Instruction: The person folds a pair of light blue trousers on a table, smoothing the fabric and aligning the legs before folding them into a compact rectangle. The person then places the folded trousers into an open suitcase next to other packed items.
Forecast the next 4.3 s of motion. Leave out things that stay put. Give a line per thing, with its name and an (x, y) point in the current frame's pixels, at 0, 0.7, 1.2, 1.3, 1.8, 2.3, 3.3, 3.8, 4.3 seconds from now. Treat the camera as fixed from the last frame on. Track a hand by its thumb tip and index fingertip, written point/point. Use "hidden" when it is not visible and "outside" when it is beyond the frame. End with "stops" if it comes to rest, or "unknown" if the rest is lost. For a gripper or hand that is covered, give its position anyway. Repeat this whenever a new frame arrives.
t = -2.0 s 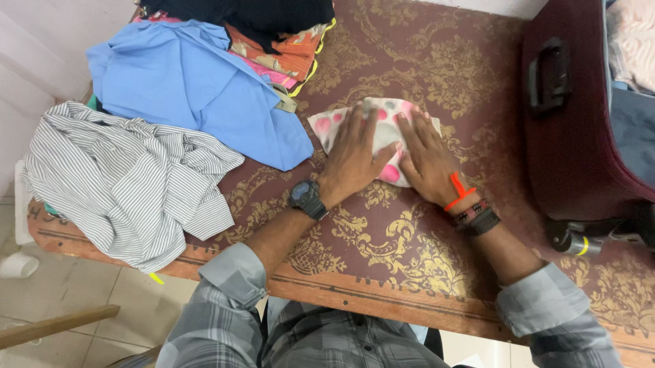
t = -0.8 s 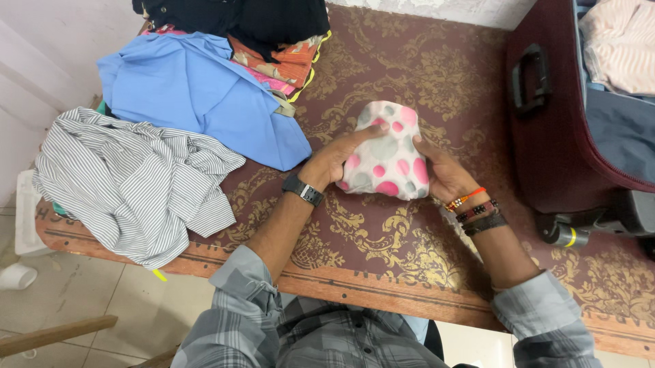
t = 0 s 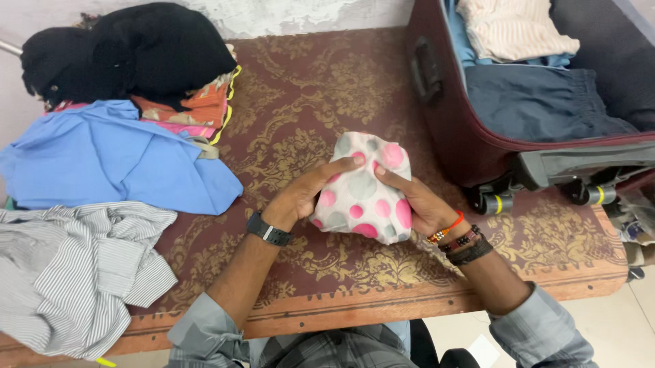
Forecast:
white cloth with pink and grey polka dots: (362, 189) (517, 112) (604, 63) (606, 60) (617, 57) (589, 110) (589, 95) (582, 96) hidden
left hand: (357, 163)/(364, 171) (526, 75)/(512, 90) (640, 28)/(632, 41) (645, 24)/(633, 38) outside/(643, 43) (642, 82)/(595, 78) (625, 132)/(651, 103) (546, 146)/(524, 139) (524, 159)/(524, 131)
right hand: (380, 171)/(364, 166) (573, 92)/(520, 83) outside/(624, 29) outside/(649, 34) outside outside outside (535, 106)/(532, 94) (450, 146)/(453, 136)

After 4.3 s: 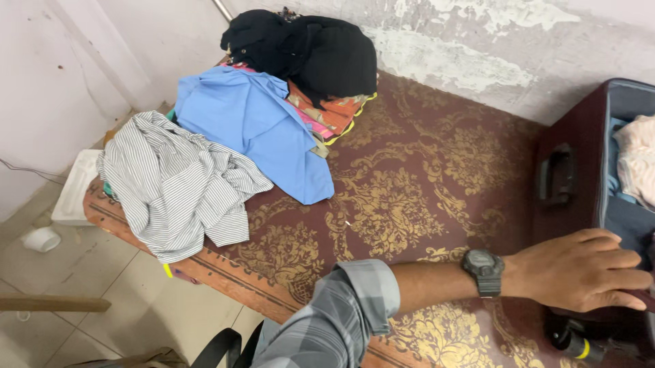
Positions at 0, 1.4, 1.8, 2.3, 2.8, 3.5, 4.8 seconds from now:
light blue drawstring trousers: (251, 128) (251, 128) (251, 128) (246, 124) (258, 128) (342, 186) (374, 200)
left hand: (636, 309)/(647, 282) (387, 235)/(399, 218) (311, 140)/(286, 129) (296, 137)/(290, 131) (336, 187)/(335, 184) (341, 153)/(336, 132) (393, 247)/(407, 246)
right hand: (548, 253)/(555, 245) (485, 229)/(504, 221) (323, 207)/(327, 199) (321, 203)/(327, 195) (358, 174)/(344, 175) (382, 196)/(384, 180) (440, 150)/(437, 173)

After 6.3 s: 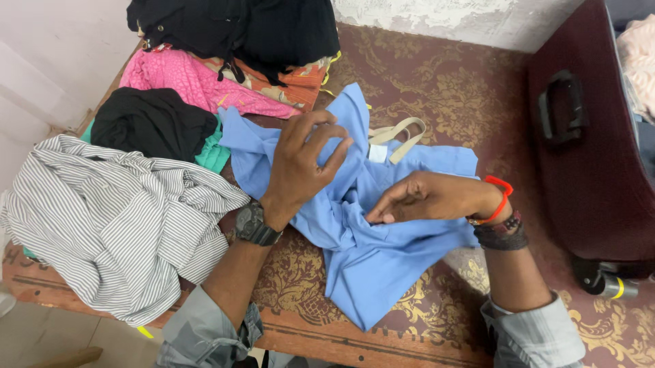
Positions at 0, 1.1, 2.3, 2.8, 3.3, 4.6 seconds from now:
light blue drawstring trousers: (358, 210) (368, 211) (366, 204) (367, 205) (368, 200) (379, 224)
left hand: (349, 145)/(343, 131) (346, 163)/(348, 132) (316, 129)/(297, 109) (306, 128)/(300, 121) (295, 118)/(283, 115) (389, 201)/(384, 137)
right hand: (389, 222)/(372, 222) (437, 177)/(465, 141) (462, 164)/(468, 145) (445, 184)/(451, 171) (470, 140)/(474, 133) (392, 179)/(369, 179)

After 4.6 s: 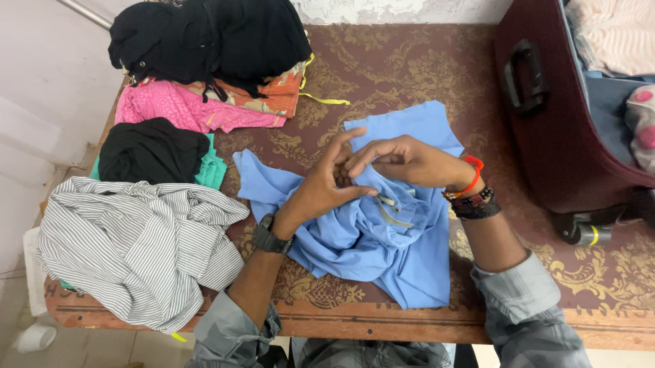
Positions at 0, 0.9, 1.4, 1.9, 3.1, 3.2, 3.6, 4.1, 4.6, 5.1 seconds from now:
light blue drawstring trousers: (368, 215) (341, 174) (372, 133) (381, 146) (391, 257) (400, 289) (398, 252) (390, 216) (404, 133) (398, 149)
left hand: (374, 192)/(361, 135) (264, 122)/(244, 129) (246, 124)/(232, 133) (298, 160)/(283, 139) (254, 351)/(251, 340) outside (285, 192)/(256, 182) (301, 107)/(294, 110) (343, 49)/(333, 13) (348, 155)/(342, 144)
right hand: (375, 172)/(353, 175) (397, 165)/(401, 153) (480, 84)/(489, 85) (508, 95)/(505, 89) (534, 272)/(510, 267) (555, 279)/(528, 274) (560, 167)/(548, 170) (521, 109)/(507, 111) (481, 59)/(513, 21) (405, 108)/(401, 82)

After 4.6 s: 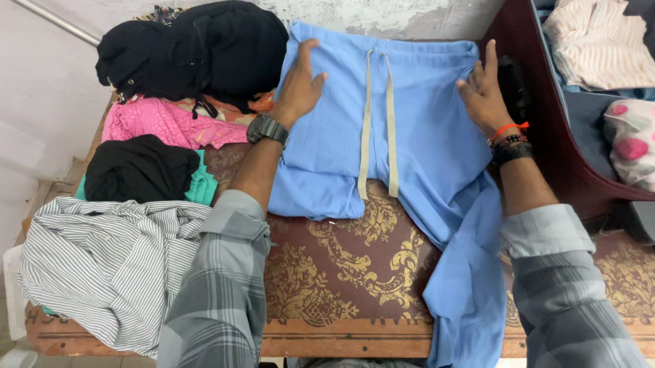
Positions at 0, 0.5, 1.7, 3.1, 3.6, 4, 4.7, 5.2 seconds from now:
light blue drawstring trousers: (389, 153) (382, 172) (360, 200) (374, 185) (391, 180) (404, 174) (403, 182) (399, 181)
left hand: (326, 73)/(314, 40) (332, 179)/(326, 168) outside (321, 262)/(313, 228) (443, 151)/(447, 127) (451, 121)/(449, 95) (474, 145)/(465, 114) (458, 130)/(458, 103)
right hand: (462, 81)/(491, 45) (387, 131)/(384, 105) (321, 143)/(329, 113) (365, 140)/(369, 113) (465, 280)/(464, 244) (484, 300)/(498, 265) (465, 335)/(487, 319) (550, 361)/(557, 366)

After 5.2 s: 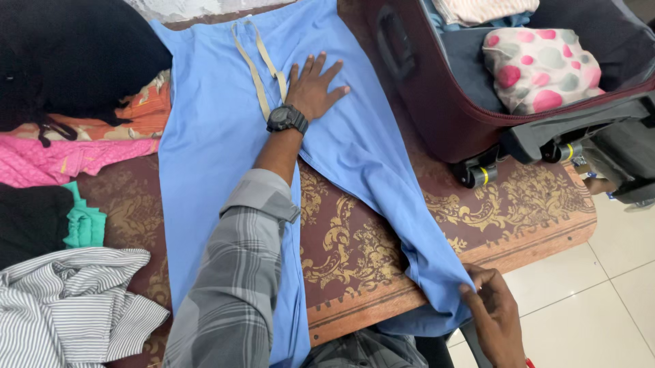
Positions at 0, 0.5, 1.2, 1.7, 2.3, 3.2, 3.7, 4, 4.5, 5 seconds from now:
light blue drawstring trousers: (302, 158) (284, 164) (287, 188) (290, 195) (284, 198) (283, 199) (288, 206) (288, 232) (271, 229) (270, 224)
left hand: (346, 91)/(339, 63) (357, 222)/(356, 201) (330, 251)/(338, 231) (383, 319)/(346, 268) (377, 316)/(349, 289) (423, 347)/(416, 346) outside outside outside outside
right hand: (463, 286)/(470, 288) (422, 245)/(432, 227) (448, 240)/(462, 224) (451, 288)/(441, 274) (449, 283)/(437, 262) (441, 279)/(435, 273) (461, 268)/(475, 258) (457, 280)/(479, 265) outside outside

